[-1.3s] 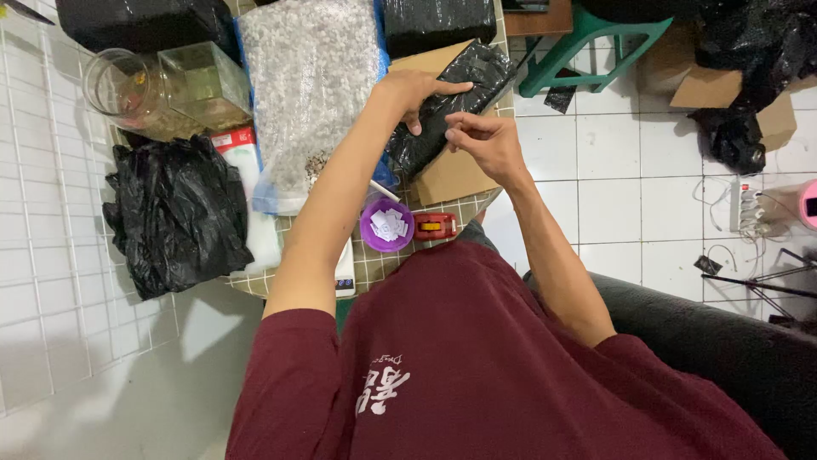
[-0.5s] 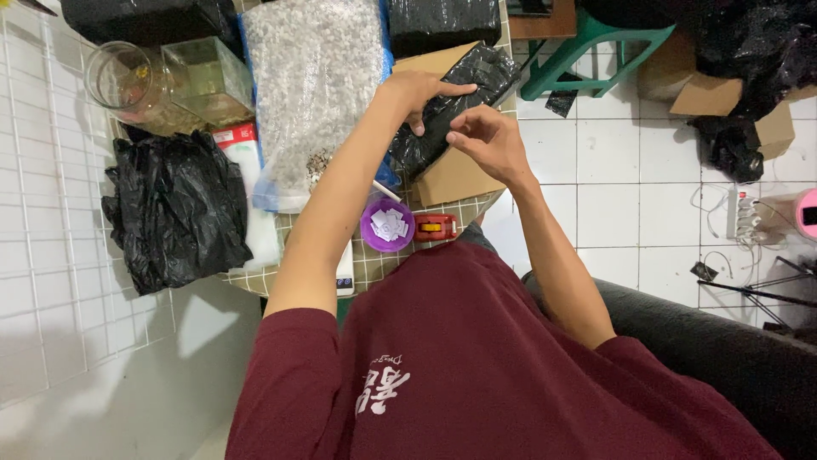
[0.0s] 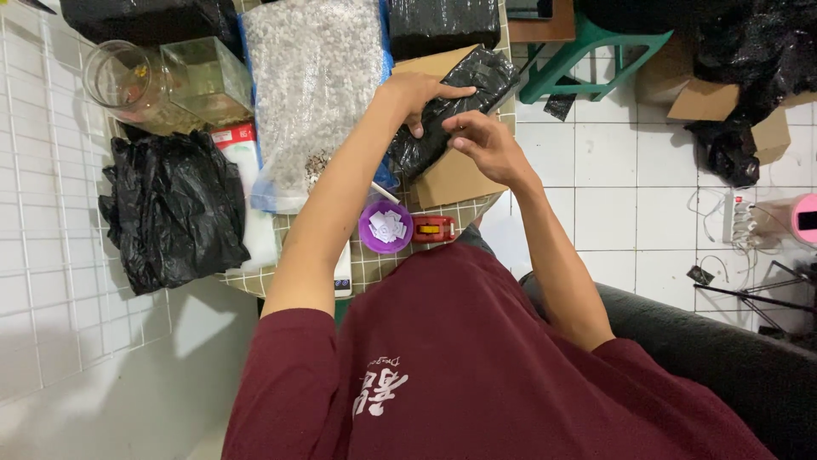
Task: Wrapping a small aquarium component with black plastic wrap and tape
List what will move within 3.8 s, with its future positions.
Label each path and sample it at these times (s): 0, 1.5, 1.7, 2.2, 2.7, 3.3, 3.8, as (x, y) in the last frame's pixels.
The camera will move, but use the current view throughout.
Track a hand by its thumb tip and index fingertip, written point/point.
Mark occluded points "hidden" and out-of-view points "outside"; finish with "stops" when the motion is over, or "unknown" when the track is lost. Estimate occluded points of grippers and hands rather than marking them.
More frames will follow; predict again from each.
right hand: (454, 138)/(446, 128) (442, 135)/(428, 127) (436, 137)/(429, 125) (443, 137)/(426, 126) (420, 140)/(423, 131) (421, 131)/(437, 122) (424, 118)/(442, 114)

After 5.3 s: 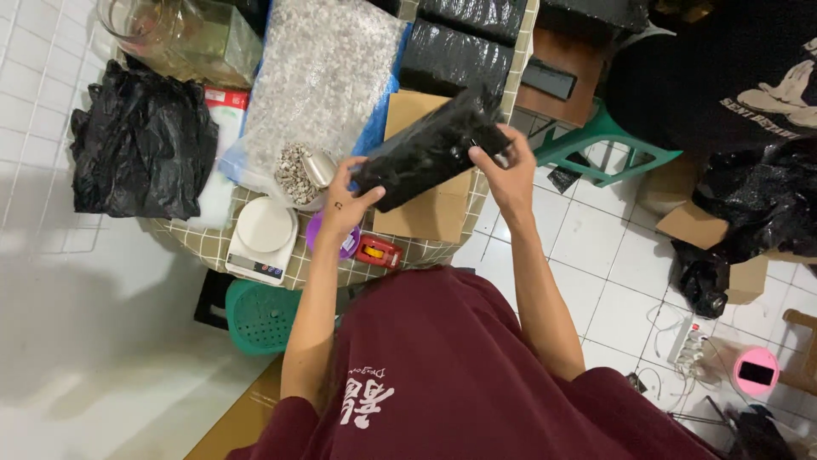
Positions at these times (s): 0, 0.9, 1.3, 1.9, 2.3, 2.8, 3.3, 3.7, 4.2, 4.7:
black plastic-wrapped package: (428, 151) (465, 158) (469, 136) (482, 183) (478, 154) (438, 143) (437, 155) (422, 144) (424, 134) (428, 135)
left hand: (384, 192)/(365, 159) (422, 179)/(402, 157) (415, 181)/(390, 150) (504, 268)/(492, 202) (457, 206)/(453, 182) (418, 176)/(422, 185) (419, 189)/(427, 199) (444, 197)/(418, 179) (439, 138)/(454, 121) (443, 138)/(453, 126)
right hand: (470, 150)/(491, 133) (485, 202)/(481, 212) (492, 183)/(486, 185) (490, 144)/(479, 145) (470, 172)/(464, 172) (439, 158)/(428, 162) (438, 141)/(432, 144) (473, 132)/(472, 136) (458, 138)/(472, 129) (459, 133)/(474, 128)

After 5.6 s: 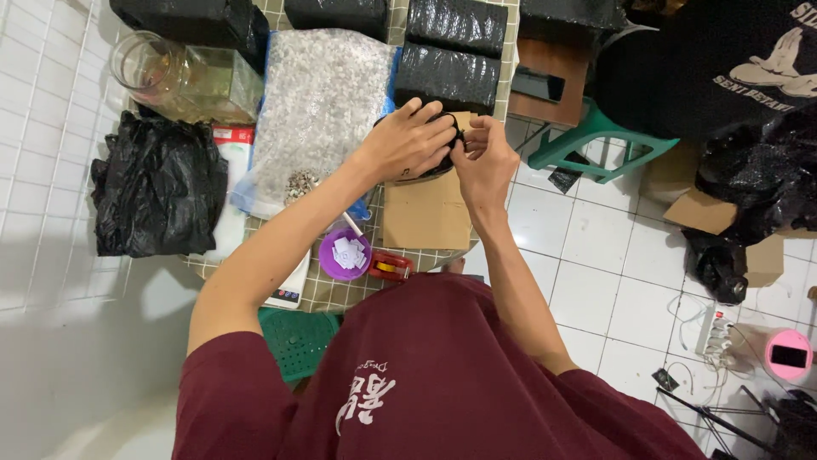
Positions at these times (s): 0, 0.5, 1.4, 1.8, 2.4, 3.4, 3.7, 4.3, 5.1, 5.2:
black plastic-wrapped package: (421, 144) (415, 137) (407, 141) (409, 141) (408, 134) (405, 131) (406, 131) (409, 134) stops
left hand: (450, 146)/(448, 133) (428, 130)/(440, 124) (369, 146)/(369, 150) (373, 144)/(368, 147) (407, 169)/(402, 162) (406, 161)/(404, 163) (408, 163)/(405, 160) (413, 169)/(410, 167) (405, 173)/(405, 167) (405, 170)/(401, 168)
right hand: (462, 143)/(475, 123) (444, 138)/(458, 131) (441, 143)/(451, 130) (442, 144)/(441, 133) (427, 154)/(432, 151) (427, 157)/(427, 161) (428, 150)/(426, 158) (435, 157)/(438, 168) (430, 165)/(444, 161) (430, 165)/(444, 161)

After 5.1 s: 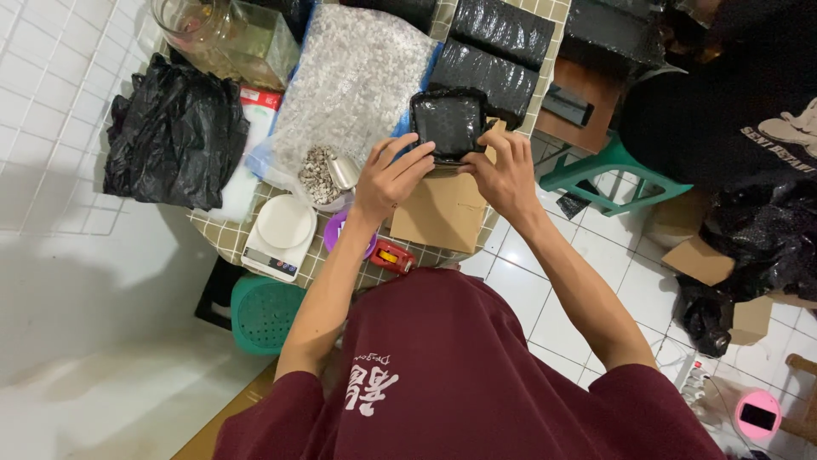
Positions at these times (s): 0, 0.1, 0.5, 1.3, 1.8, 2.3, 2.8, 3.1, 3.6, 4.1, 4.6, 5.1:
left hand: (434, 163)/(434, 157) (433, 160)/(429, 157) (438, 162)/(429, 158) (458, 157)/(450, 147) (462, 150)/(473, 135) (466, 150)/(469, 137) (465, 149)/(454, 143) (463, 147)/(455, 146) (466, 147)/(455, 147) (464, 151)/(481, 133) (468, 152)/(482, 126) (458, 155)/(485, 109)
right hand: (457, 161)/(472, 159) (457, 161)/(471, 159) (455, 160)/(468, 160) (465, 153)/(471, 149) (492, 137)/(493, 137) (476, 135)/(481, 140) (481, 134)/(483, 139) (485, 137)/(491, 137) (487, 139)/(492, 138) (493, 130)/(492, 129) (479, 128)/(483, 129) (483, 125)/(486, 119)

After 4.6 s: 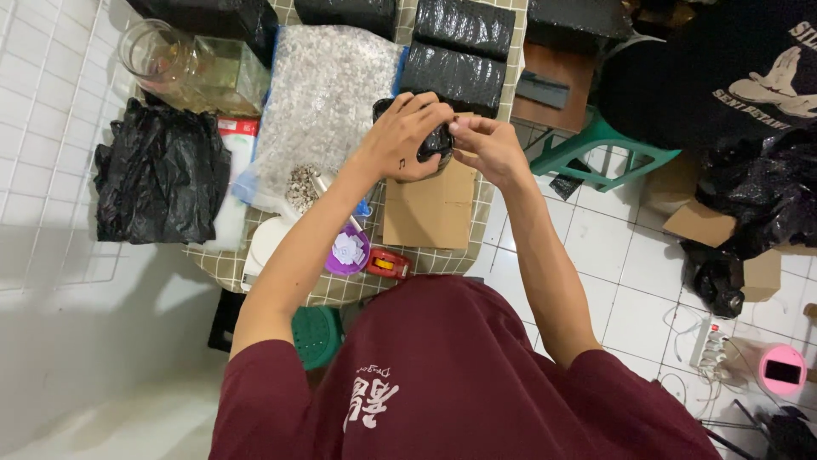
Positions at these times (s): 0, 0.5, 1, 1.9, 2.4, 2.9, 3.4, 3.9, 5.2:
black plastic-wrapped package: (415, 134) (414, 133) (410, 130) (407, 127) (401, 125) (403, 126) (393, 128) (400, 131) (402, 133)
left hand: (441, 152)/(450, 125) (433, 156)/(451, 108) (432, 152)/(448, 119) (447, 126)/(439, 126) (442, 126)/(435, 125) (446, 124)/(433, 132) (427, 132)/(417, 124) (417, 147)/(397, 148) (415, 146)/(407, 144)
right hand: (450, 127)/(455, 127) (454, 123)/(456, 117) (454, 126)/(448, 111) (439, 109)/(443, 104) (438, 106)/(438, 98) (435, 114)/(439, 102) (423, 117)/(422, 112) (422, 150)/(427, 143) (431, 141)/(438, 115)

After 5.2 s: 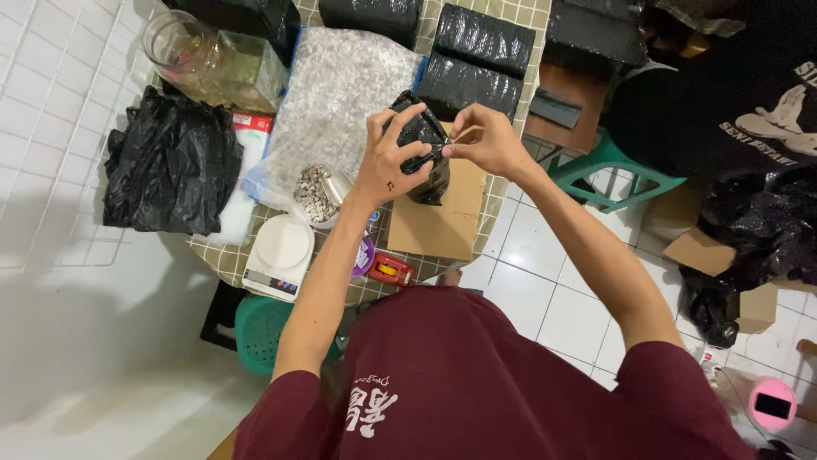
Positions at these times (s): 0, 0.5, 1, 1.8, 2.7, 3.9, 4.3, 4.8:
black plastic-wrapped package: (419, 143) (419, 145) (420, 146) (421, 146) (419, 147) (406, 149) stops
left hand: (431, 157)/(424, 154) (434, 158)/(426, 159) (434, 159)/(425, 160) (433, 160)/(424, 160) (432, 163)/(430, 138) (439, 170)/(369, 122) (429, 160)/(403, 114) (425, 167)/(406, 118)
right hand: (446, 153)/(456, 128) (445, 138)/(453, 140) (450, 144)/(456, 139) (435, 119)/(441, 116) (436, 126)/(436, 109) (433, 132)/(433, 139) (429, 128)/(433, 126) (436, 124)/(438, 131)

